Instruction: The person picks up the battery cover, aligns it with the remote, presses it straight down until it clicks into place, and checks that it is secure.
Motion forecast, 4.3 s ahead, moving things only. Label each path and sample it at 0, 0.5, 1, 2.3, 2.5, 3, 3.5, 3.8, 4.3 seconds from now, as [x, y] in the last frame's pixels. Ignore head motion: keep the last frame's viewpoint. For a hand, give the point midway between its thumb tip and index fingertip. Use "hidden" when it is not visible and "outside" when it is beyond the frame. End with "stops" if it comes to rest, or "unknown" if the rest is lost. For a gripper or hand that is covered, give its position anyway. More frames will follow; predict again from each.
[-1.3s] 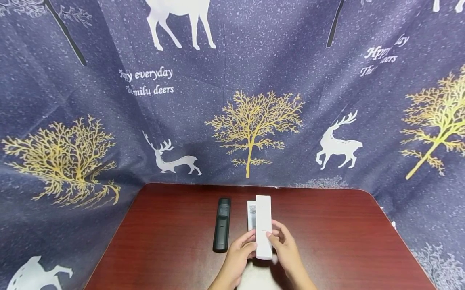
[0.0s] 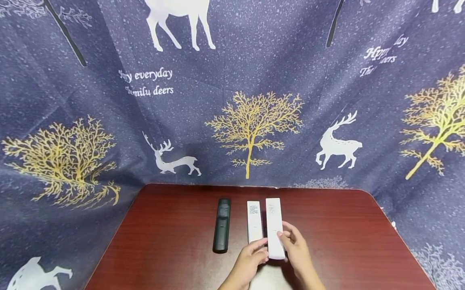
left hand: [267, 248] [272, 250] [275, 252] [279, 255] stops
right hand: [279, 228] [282, 228] [283, 228] [285, 226] [286, 226] [286, 227] [288, 228] stops

